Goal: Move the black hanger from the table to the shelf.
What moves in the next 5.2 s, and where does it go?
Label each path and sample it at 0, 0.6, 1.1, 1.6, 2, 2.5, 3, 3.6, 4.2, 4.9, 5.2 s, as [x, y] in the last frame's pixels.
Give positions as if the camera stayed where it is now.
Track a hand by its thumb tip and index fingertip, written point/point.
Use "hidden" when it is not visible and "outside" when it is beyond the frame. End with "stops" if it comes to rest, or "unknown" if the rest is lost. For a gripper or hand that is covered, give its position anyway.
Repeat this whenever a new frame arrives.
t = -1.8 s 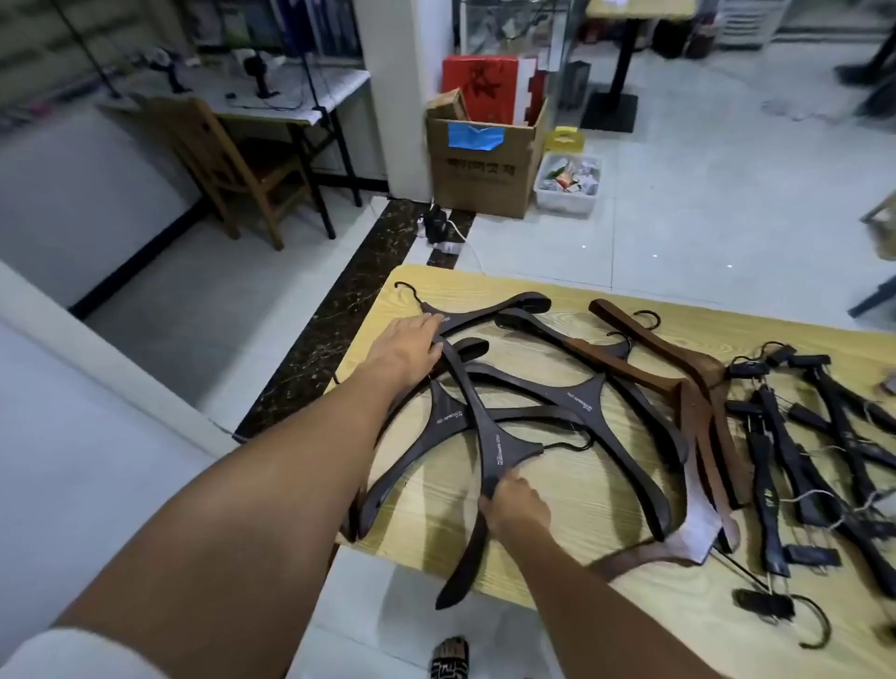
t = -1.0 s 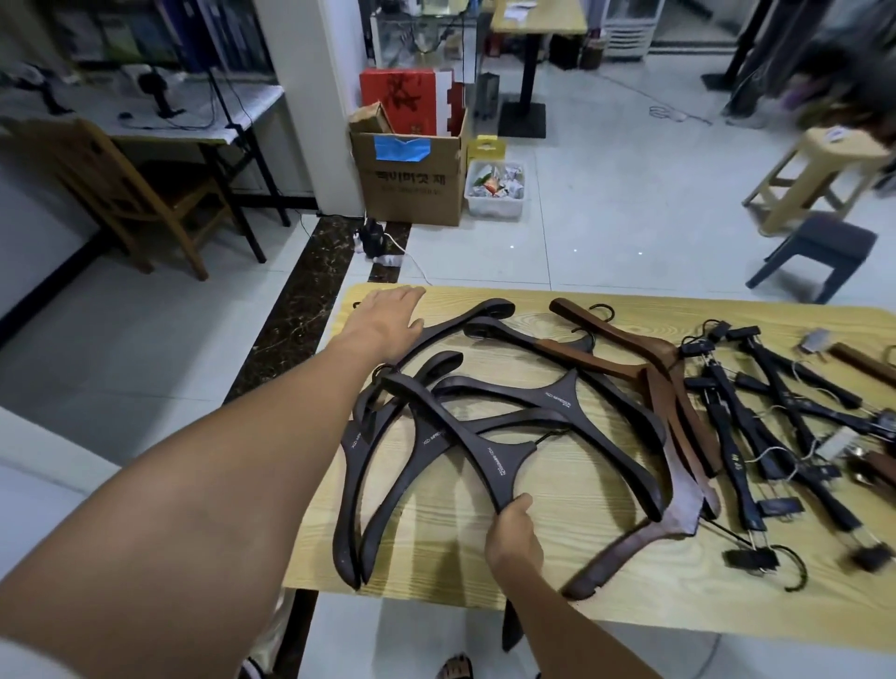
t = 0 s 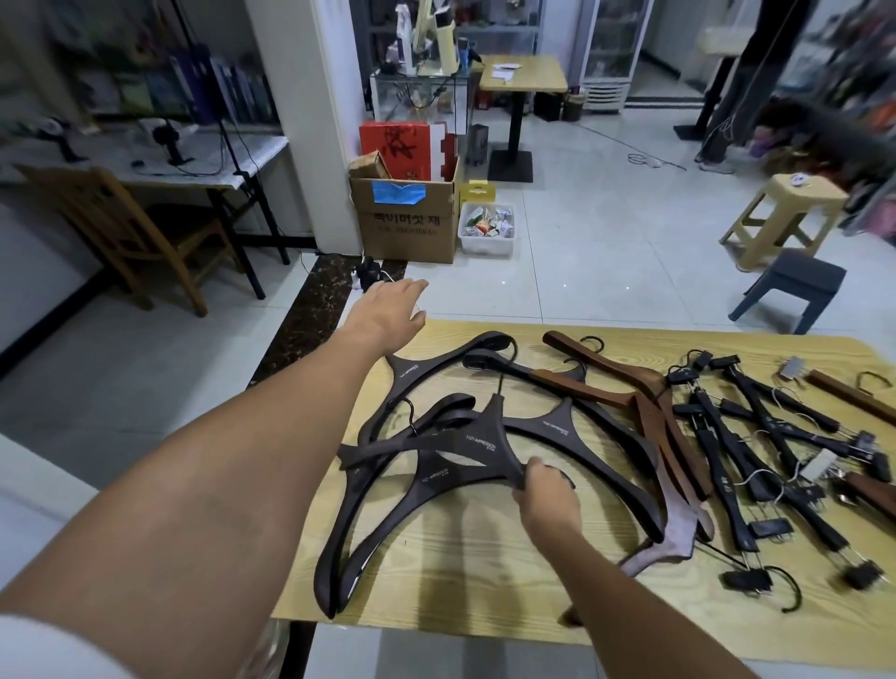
black suit hanger: [480, 438] [516, 297] [499, 270] [463, 299] [448, 301] [443, 273] [407, 226] [322, 117] [251, 87] outside hidden
black suit hanger: [407, 371] [407, 371] [407, 371] [407, 370] [405, 369] [377, 343] [359, 303] [286, 245] [191, 275] outside hidden
left hand: [422, 306]/[423, 275] [405, 284]/[404, 264] [388, 334]/[385, 323] [395, 426]/[374, 421] [369, 414]/[360, 411] [341, 378]/[323, 385] [299, 352]/[286, 349] [197, 324]/[185, 318] [74, 440]/[76, 417] unknown
right hand: [519, 487]/[529, 475] [565, 329]/[564, 323] [527, 305]/[532, 298] [490, 324]/[500, 321] [475, 326]/[486, 321] [464, 306]/[477, 305] [444, 264]/[460, 261] [369, 188]/[380, 185] [339, 183]/[343, 165] [74, 491]/[77, 464] outside

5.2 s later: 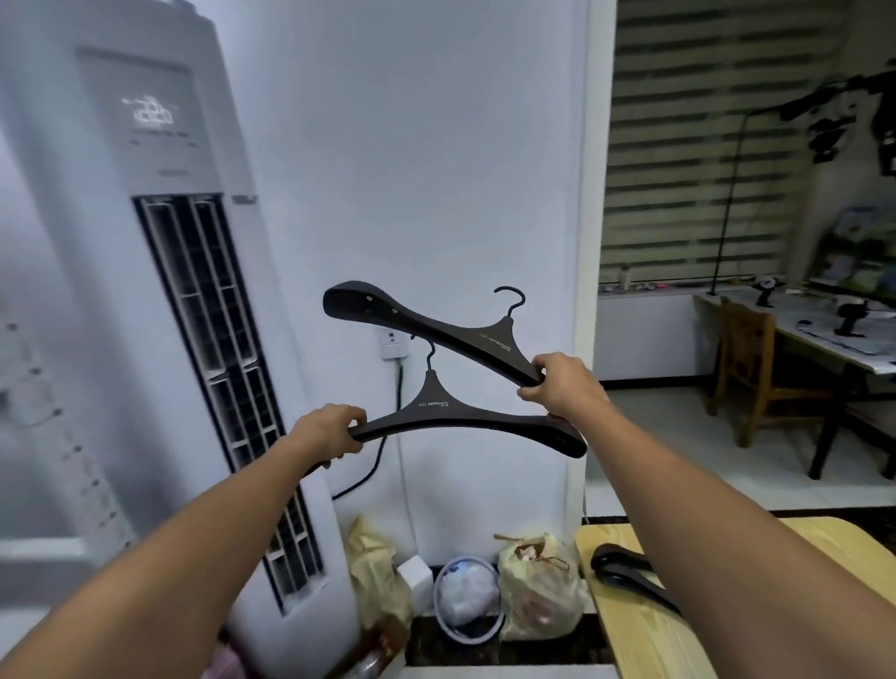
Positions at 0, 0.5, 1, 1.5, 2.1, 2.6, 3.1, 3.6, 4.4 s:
black suit hanger: [493, 343] [288, 390] [91, 536] outside outside outside outside outside outside
black suit hanger: [433, 406] [268, 447] [54, 599] outside outside outside outside outside outside
left hand: [354, 444]/[362, 438] [140, 538]/[147, 524] outside outside outside outside outside outside outside
right hand: [525, 392]/[530, 388] [347, 437]/[355, 429] [184, 558]/[193, 542] [41, 653]/[60, 624] outside outside outside outside outside

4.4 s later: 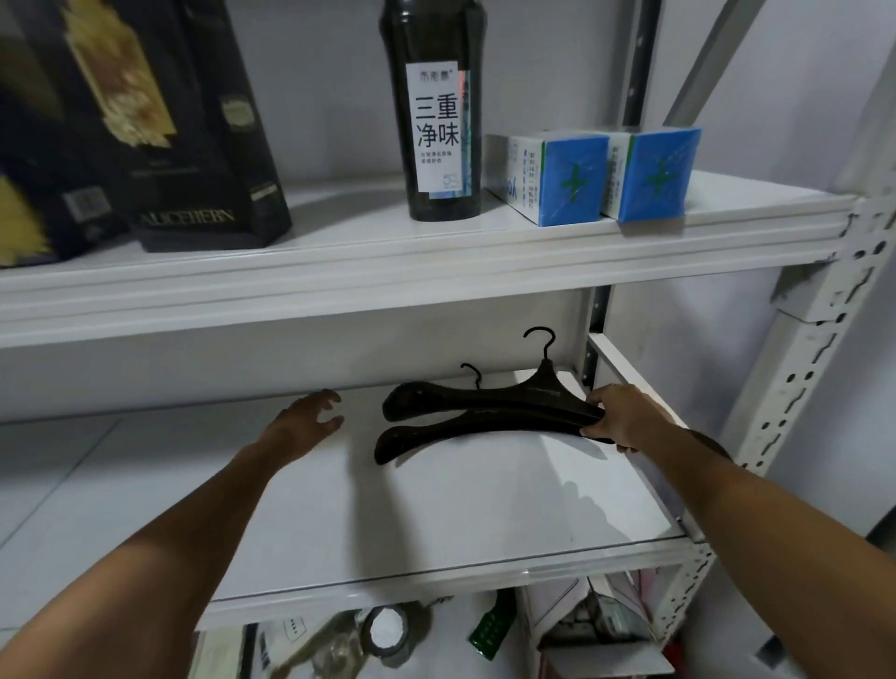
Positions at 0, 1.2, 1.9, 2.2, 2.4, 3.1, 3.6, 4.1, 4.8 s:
black suit hanger: [538, 395] [487, 439] [488, 444] [488, 444] [488, 444] [488, 444] hidden hidden hidden
left hand: [341, 419]/[337, 403] [413, 398]/[411, 380] [434, 392]/[428, 355] [475, 370]/[470, 329] [503, 362]/[503, 317] outside unknown
right hand: [584, 430]/[585, 419] [531, 451]/[538, 431] [510, 418]/[516, 386] [530, 384]/[534, 343] [553, 376]/[564, 332] outside unknown

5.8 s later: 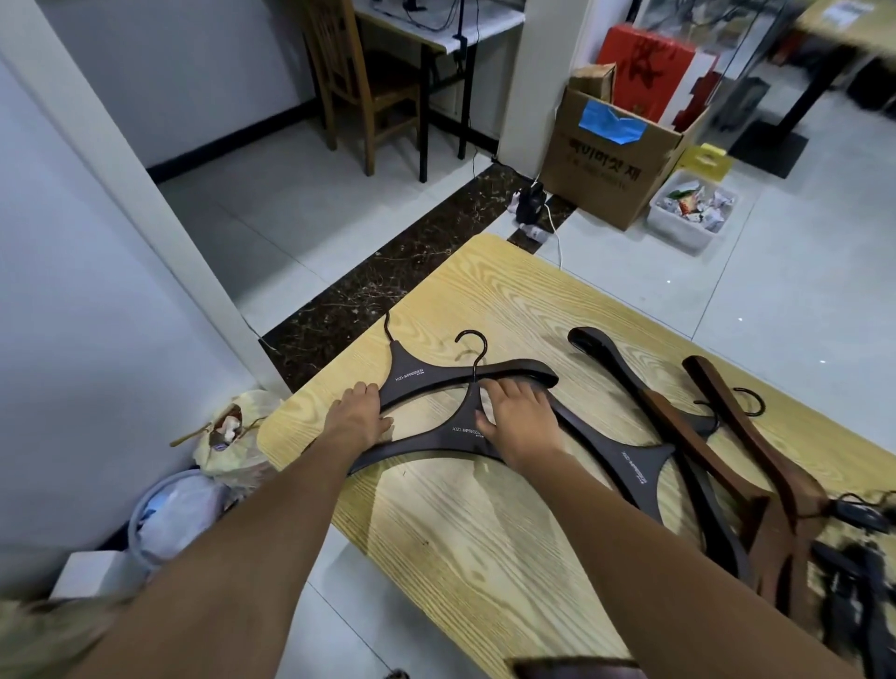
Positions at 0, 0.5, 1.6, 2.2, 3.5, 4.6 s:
black suit hanger: [406, 374] [400, 374] [371, 358] [272, 284] hidden hidden
black suit hanger: [466, 430] [465, 430] [458, 425] [438, 348] outside hidden
left hand: [391, 415]/[373, 394] [375, 413]/[359, 398] [342, 400]/[329, 388] [227, 349]/[204, 342] unknown
right hand: [478, 405]/[483, 378] [483, 408]/[489, 381] [492, 448]/[517, 429] [511, 365]/[527, 357] outside unknown

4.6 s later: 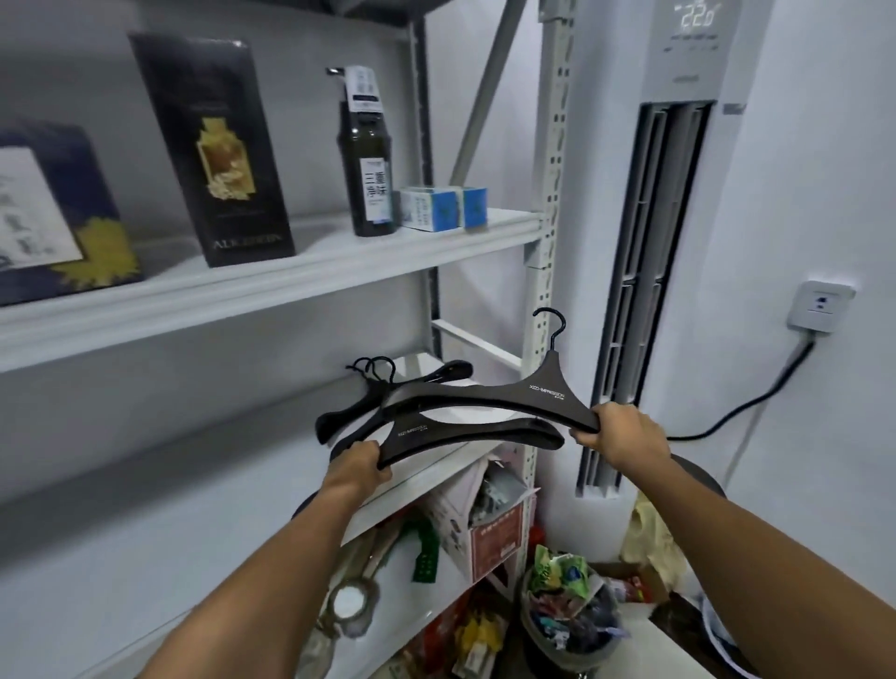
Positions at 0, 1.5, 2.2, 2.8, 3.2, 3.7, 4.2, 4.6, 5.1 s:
black suit hanger: [546, 392] [457, 355] [380, 381] [258, 466] [196, 484] [195, 470] [205, 471] [191, 469] [195, 468]
left hand: [388, 466]/[378, 466] [412, 432]/[393, 411] [354, 453]/[350, 434] [148, 517]/[153, 475] [90, 511]/[78, 462] [107, 489]/[89, 448] [119, 496]/[108, 456] [86, 507]/[74, 462] [90, 503]/[78, 459]
right hand: [575, 429]/[589, 429] [476, 378]/[488, 376] [410, 403]/[423, 392] [315, 469]/[319, 457] [252, 493]/[264, 475] [242, 474]/[249, 456] [247, 469]/[244, 460] [234, 471]/[233, 461] [240, 474]/[225, 443]

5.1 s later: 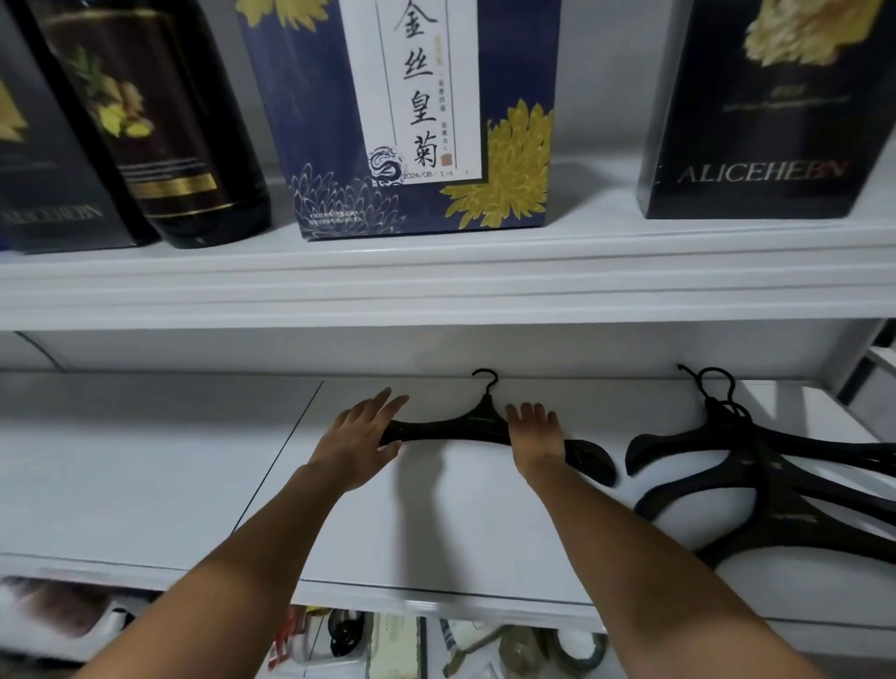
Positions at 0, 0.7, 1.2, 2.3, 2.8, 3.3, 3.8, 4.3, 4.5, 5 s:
left hand: [402, 435]/[405, 386] [518, 422]/[513, 362] [834, 544]/[824, 436] unknown
right hand: [524, 458]/[520, 414] [624, 413]/[638, 376] outside unknown

